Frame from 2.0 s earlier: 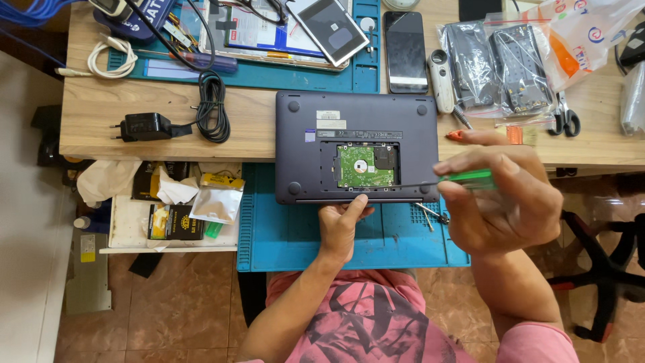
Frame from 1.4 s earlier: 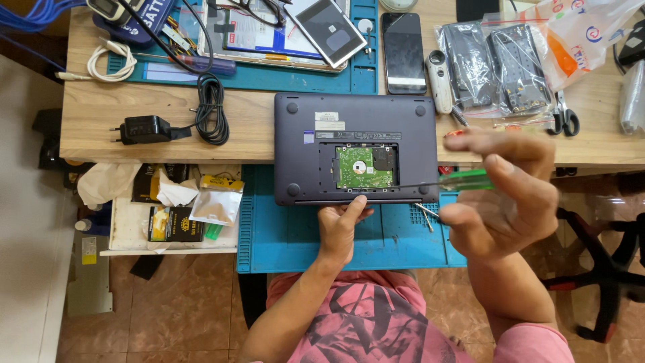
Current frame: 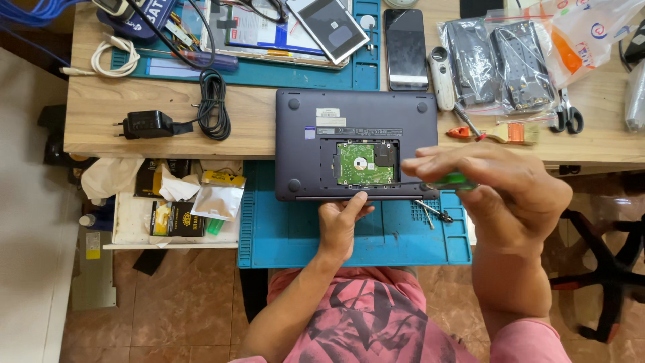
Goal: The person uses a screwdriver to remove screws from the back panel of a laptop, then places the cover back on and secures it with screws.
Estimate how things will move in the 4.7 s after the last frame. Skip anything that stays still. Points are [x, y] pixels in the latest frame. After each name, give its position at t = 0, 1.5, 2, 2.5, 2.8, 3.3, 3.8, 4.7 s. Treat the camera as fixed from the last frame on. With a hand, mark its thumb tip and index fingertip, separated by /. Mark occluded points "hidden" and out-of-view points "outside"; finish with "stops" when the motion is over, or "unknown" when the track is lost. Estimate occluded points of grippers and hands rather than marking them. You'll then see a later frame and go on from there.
green-handled screwdriver: [431, 183] [439, 175] [576, 158] [585, 165] outside [446, 56] [417, 35] [455, 140]
laptop drive bay cover: [330, 26] [330, 26] [330, 26] [330, 26] [330, 26] [332, 17] [316, 7] [370, 150]
left hand: [365, 195]/[364, 203] [409, 183]/[417, 173] [369, 195]/[370, 174] [351, 178]/[357, 184] [360, 175]/[364, 182] [321, 183]/[327, 178] [286, 195]/[290, 196] [344, 171]/[343, 162]
right hand: [471, 187]/[455, 163] [447, 183]/[488, 146] [617, 153]/[595, 163] [631, 159]/[617, 152] outside [356, 53]/[366, 33] [341, 40]/[354, 38] [411, 159]/[398, 141]

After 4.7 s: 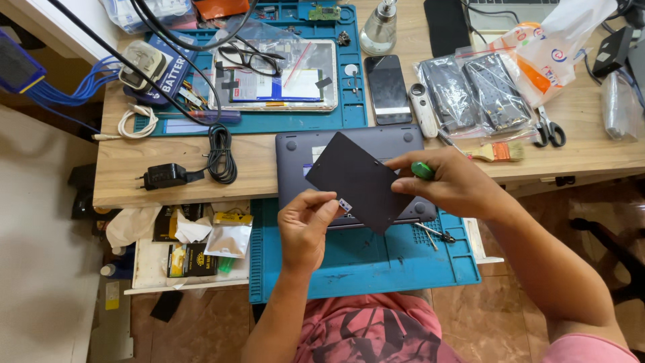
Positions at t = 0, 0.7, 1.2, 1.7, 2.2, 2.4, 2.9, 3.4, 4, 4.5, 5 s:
green-handled screwdriver: [431, 166] [454, 198] [452, 195] [452, 196] [452, 193] [450, 193] [454, 195] [450, 193] [461, 202] [458, 199] [455, 195]
laptop drive bay cover: [359, 183] [354, 205] [357, 192] stops
left hand: [337, 203]/[336, 195] [318, 211]/[316, 202] [311, 199]/[314, 192] [325, 196]/[329, 196] [327, 199]/[331, 200] [309, 193]/[315, 188] [307, 127]/[311, 118] [337, 241]/[329, 189] [316, 209]/[327, 190] stops
right hand: [396, 186]/[382, 172] [372, 241]/[370, 202] [387, 213]/[379, 203] [398, 207]/[378, 198] [400, 206]/[377, 198] [398, 205]/[377, 198] [401, 208]/[379, 199] [392, 209]/[379, 199] [395, 218]/[389, 198] [395, 221]/[387, 188] [398, 222]/[383, 185]

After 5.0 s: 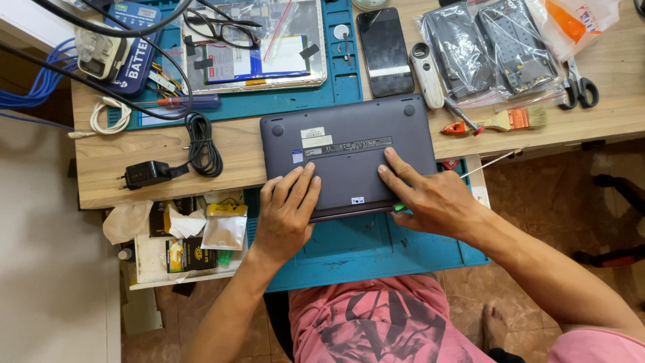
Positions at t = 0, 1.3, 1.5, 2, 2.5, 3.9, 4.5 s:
green-handled screwdriver: [464, 176] [459, 181] [461, 188] [457, 184] [446, 185] [439, 186] [532, 168]
left hand: [310, 199]/[319, 179] [319, 214]/[330, 211] [317, 212]/[327, 210] [322, 210]/[325, 209] [329, 211]/[336, 210] [340, 179]/[319, 137] [284, 98]/[288, 102]
right hand: [399, 207]/[381, 169] [410, 196]/[379, 193] [403, 200]/[391, 197] [394, 205]/[389, 201] [375, 209]/[371, 202] [388, 203]/[395, 151] [522, 182]/[539, 141]

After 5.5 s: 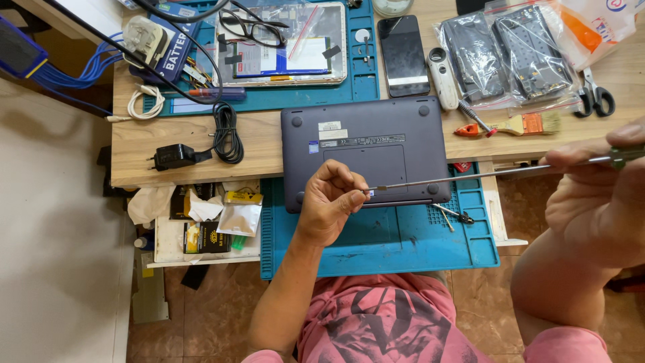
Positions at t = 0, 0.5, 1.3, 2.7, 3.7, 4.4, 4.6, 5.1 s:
green-handled screwdriver: [554, 166] [549, 152] [472, 149] [375, 188] [378, 186] [368, 185] [389, 179] outside
left hand: [363, 195]/[349, 182] [358, 192]/[346, 183] [361, 210]/[366, 207] [370, 198]/[367, 197] [370, 199]/[370, 201] [371, 200]/[369, 196] [371, 198]/[371, 198] [372, 192]/[365, 187]
right hand: [644, 161]/[618, 141] [620, 157]/[578, 127] [500, 146]/[566, 99] [414, 180]/[422, 167] [424, 180]/[424, 168] [412, 197]/[406, 169] [404, 185]/[423, 165] outside

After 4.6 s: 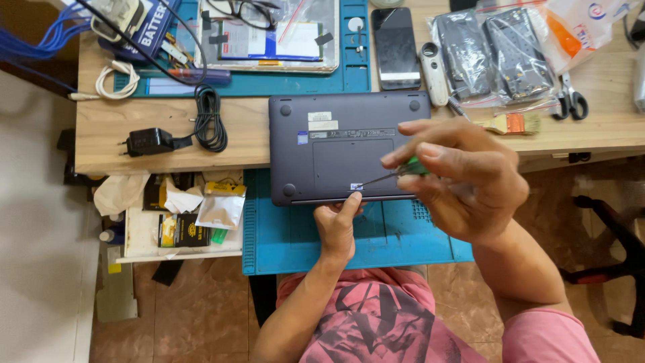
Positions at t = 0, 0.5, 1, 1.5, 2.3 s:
dark gray laptop: [352, 148] [351, 150] [355, 149] [359, 147] [361, 193]
green-handled screwdriver: [402, 171] outside [468, 89] [472, 62] [472, 62]
left hand: [358, 194]/[358, 193] [360, 187]/[352, 182] [338, 200]/[317, 188] [285, 179]/[296, 153] [294, 177]/[276, 164]
right hand: [406, 179]/[430, 158] outside [464, 98]/[470, 89] [446, 168]/[428, 151] [453, 160]/[456, 136]

